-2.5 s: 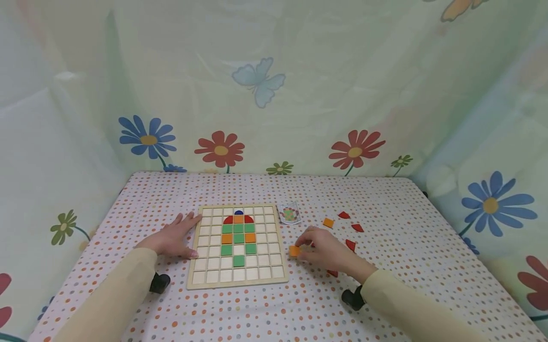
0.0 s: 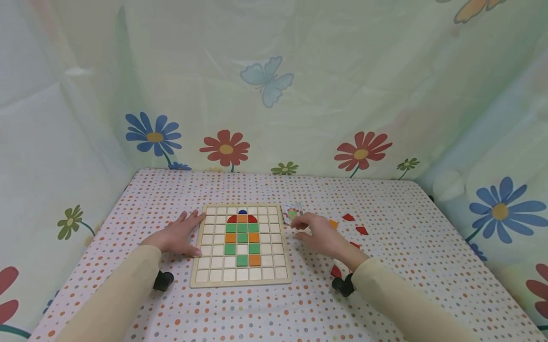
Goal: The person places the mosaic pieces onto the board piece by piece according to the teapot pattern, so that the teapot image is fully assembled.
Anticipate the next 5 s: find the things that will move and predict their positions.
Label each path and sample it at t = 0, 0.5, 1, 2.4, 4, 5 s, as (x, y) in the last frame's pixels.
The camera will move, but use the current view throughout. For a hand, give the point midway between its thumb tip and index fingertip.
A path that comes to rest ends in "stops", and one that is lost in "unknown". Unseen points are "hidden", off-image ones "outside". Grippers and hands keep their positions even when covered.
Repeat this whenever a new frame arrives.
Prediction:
orange square tile: (333, 224) (333, 224) (332, 224) (257, 242) (229, 260) (229, 261)
right hand: (305, 232) (344, 216) (348, 226) (273, 244) (244, 265) (329, 248)

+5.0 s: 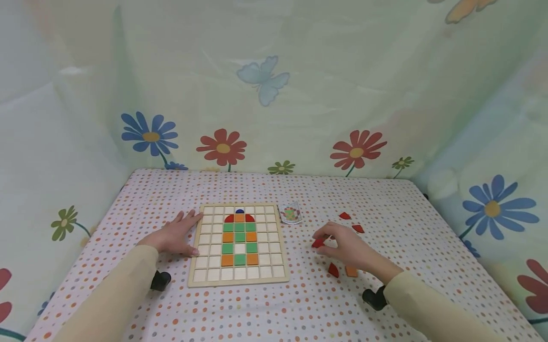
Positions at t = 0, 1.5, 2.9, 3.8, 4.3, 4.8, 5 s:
light orange square tile: (351, 271) (324, 258) (239, 247) stops
right hand: (326, 246) (337, 261) (254, 249) (254, 247) (289, 227) (325, 221) (332, 227)

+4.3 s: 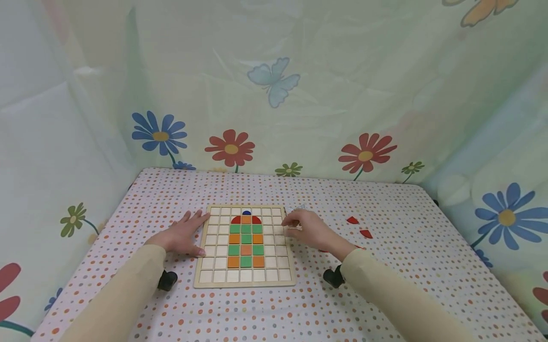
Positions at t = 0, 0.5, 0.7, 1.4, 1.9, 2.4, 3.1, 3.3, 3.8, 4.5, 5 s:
red quarter-circle tile: (340, 276) (340, 276) (340, 276) (340, 276) (339, 270) (330, 261) (282, 229) (274, 227) (268, 227) stops
right hand: (296, 230) (332, 224) (339, 230) (351, 269) (351, 276) (341, 266) (293, 233) (286, 230) stops

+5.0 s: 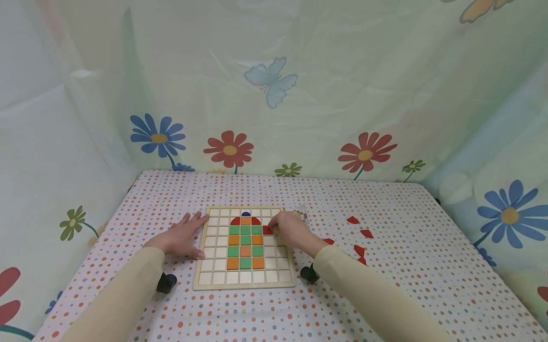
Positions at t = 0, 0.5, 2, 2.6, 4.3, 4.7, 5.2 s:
red quarter-circle tile: hidden hidden (321, 249) (319, 251) (279, 239) stops
right hand: (283, 229) (309, 227) (331, 252) (331, 254) (290, 243) (296, 240) (298, 243)

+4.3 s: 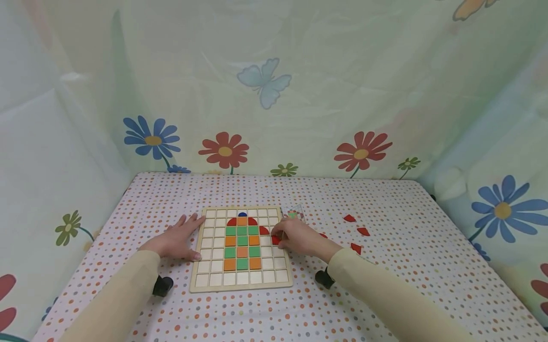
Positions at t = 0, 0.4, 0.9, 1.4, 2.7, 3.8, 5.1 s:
red quarter-circle tile: (324, 236) hidden hidden hidden (318, 239) (314, 243) (292, 249)
right hand: (287, 243) (293, 239) (295, 242) (309, 233) (330, 243) (323, 247) (302, 251)

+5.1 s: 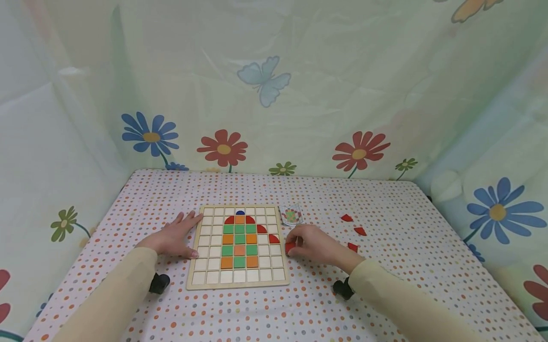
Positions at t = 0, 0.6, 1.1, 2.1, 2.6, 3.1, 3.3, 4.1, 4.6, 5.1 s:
red quarter-circle tile: (289, 248) (276, 248) stops
red quarter-circle tile: (354, 260) (354, 260) (354, 260) (354, 260) (354, 260) (354, 260) (354, 260) (348, 262) (340, 259) (306, 255)
right hand: (300, 250) (285, 252) (285, 251) (295, 246) (335, 239) (364, 250) (365, 257) (358, 265) (349, 264) (317, 259)

